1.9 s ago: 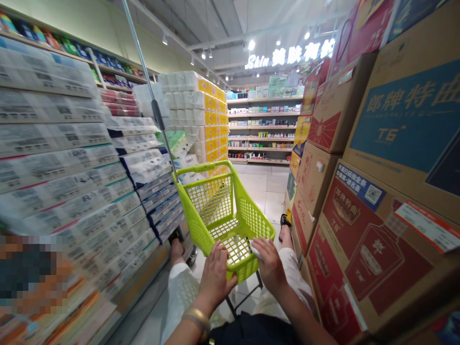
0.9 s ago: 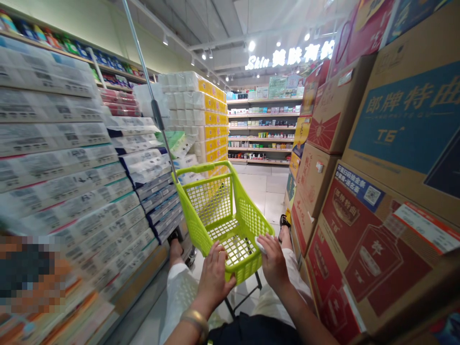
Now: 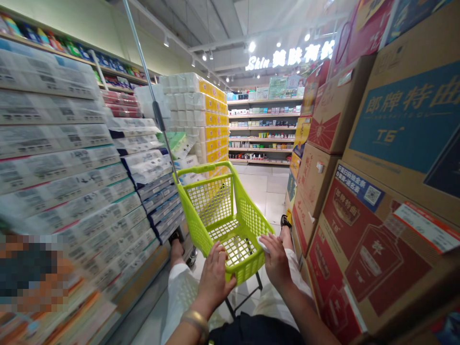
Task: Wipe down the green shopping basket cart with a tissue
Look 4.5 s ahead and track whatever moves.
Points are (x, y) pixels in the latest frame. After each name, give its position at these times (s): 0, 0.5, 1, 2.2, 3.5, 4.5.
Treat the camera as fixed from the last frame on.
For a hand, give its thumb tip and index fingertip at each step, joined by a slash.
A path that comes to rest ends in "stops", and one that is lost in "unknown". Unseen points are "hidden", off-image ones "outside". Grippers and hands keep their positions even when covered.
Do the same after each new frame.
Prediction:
white tissue: (262, 244) (256, 248) (248, 255) (267, 242) (241, 257) (222, 266)
left hand: (228, 274)/(229, 261) (228, 273)/(231, 260) (230, 272)/(232, 260) (224, 272)/(227, 260) (233, 276)/(233, 269) (228, 278)/(224, 279)
right hand: (265, 250)/(256, 241) (261, 253)/(251, 244) (253, 259)/(243, 251) (270, 248)/(261, 241) (247, 260)/(236, 257) (231, 266)/(217, 262)

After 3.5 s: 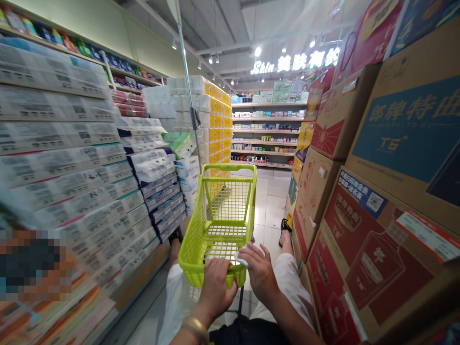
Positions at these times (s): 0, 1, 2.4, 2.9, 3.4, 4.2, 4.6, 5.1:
green shopping basket cart: (221, 225) (226, 227) (229, 230) stops
white tissue: (241, 259) (223, 267) (225, 273) (233, 259) (238, 251) (233, 259) (227, 266) (228, 266)
left hand: (233, 278)/(234, 271) (228, 279)/(224, 280) (221, 281)/(215, 281) (221, 280)/(214, 288) stops
right hand: (248, 262)/(237, 259) (232, 267)/(218, 263) (232, 271)/(220, 272) (241, 262)/(228, 260) (245, 257)/(232, 252) (239, 263)/(227, 259) (233, 268)/(221, 266) (236, 267)/(223, 265)

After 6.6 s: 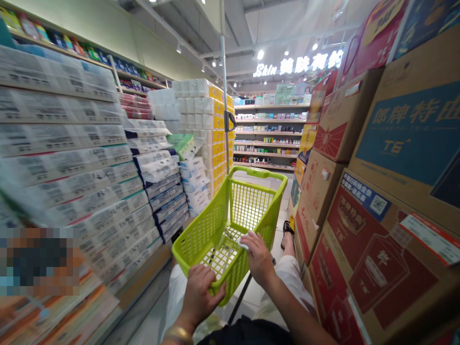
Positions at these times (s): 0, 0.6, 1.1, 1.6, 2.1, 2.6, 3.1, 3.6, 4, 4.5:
white tissue: (243, 244) (227, 268) (220, 281) (234, 256) (241, 244) (238, 248) (226, 265) (226, 258) (228, 251) (227, 245)
left hand: (222, 279)/(215, 287) (222, 278)/(216, 285) (222, 279)/(217, 283) (220, 278)/(214, 286) (220, 278)/(214, 285) (219, 277)/(213, 285) (221, 275)/(214, 284) (214, 267)/(210, 280) (206, 259)/(202, 274) (224, 258)/(222, 254)
right hand: (249, 249)/(237, 246) (236, 267)/(222, 266) (230, 276)/(216, 276) (240, 259)/(227, 256) (246, 250)/(235, 245) (244, 255)/(232, 250) (235, 264)/(221, 263) (234, 257)/(221, 256) (238, 252)/(223, 249) (236, 248)/(222, 246)

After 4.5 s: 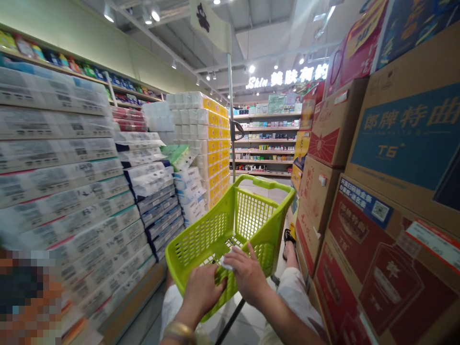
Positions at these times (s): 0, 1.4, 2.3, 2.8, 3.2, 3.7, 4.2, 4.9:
white tissue: (226, 263) (236, 254) (240, 252) (246, 245) (243, 248) (246, 244) (240, 251) (246, 246)
left hand: (223, 278)/(220, 273) (217, 280)/(211, 287) stops
right hand: (235, 266)/(220, 264) (245, 259)/(230, 254) (246, 257)/(233, 251) (251, 252)/(238, 246) (250, 254)/(237, 248) (251, 252)/(238, 245) (247, 255)/(234, 249) (251, 252)/(238, 246)

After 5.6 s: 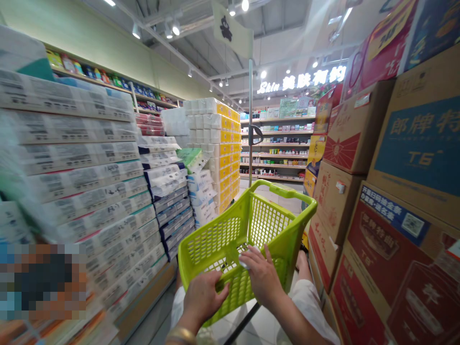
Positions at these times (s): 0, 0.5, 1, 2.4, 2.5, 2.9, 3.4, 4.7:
white tissue: (243, 262) (255, 251) (265, 245) (264, 240) (248, 251) (256, 242) (274, 235) (277, 242)
left hand: (226, 283)/(221, 287) (225, 281)/(221, 287) (225, 281)/(220, 287) (223, 272)/(216, 279) (222, 271)/(216, 277) (223, 261)/(221, 257) (233, 269)/(234, 253) (226, 278)/(230, 260)
right hand: (254, 265)/(237, 257) (262, 256)/(248, 250) (269, 249)/(257, 242) (266, 246)/(256, 241) (257, 251)/(246, 248) (262, 243)/(252, 240) (276, 241)/(266, 232) (282, 248)/(270, 238)

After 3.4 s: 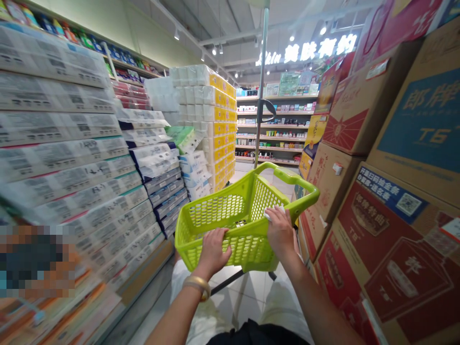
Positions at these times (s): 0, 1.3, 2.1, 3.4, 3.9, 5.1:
white tissue: (268, 215) (271, 221) (242, 233) (256, 229) stops
left hand: (227, 245)/(228, 231) (220, 254)/(225, 238) stops
right hand: (270, 220)/(260, 212) (275, 227)/(264, 217) (251, 237)/(238, 232) (261, 234)/(250, 226) stops

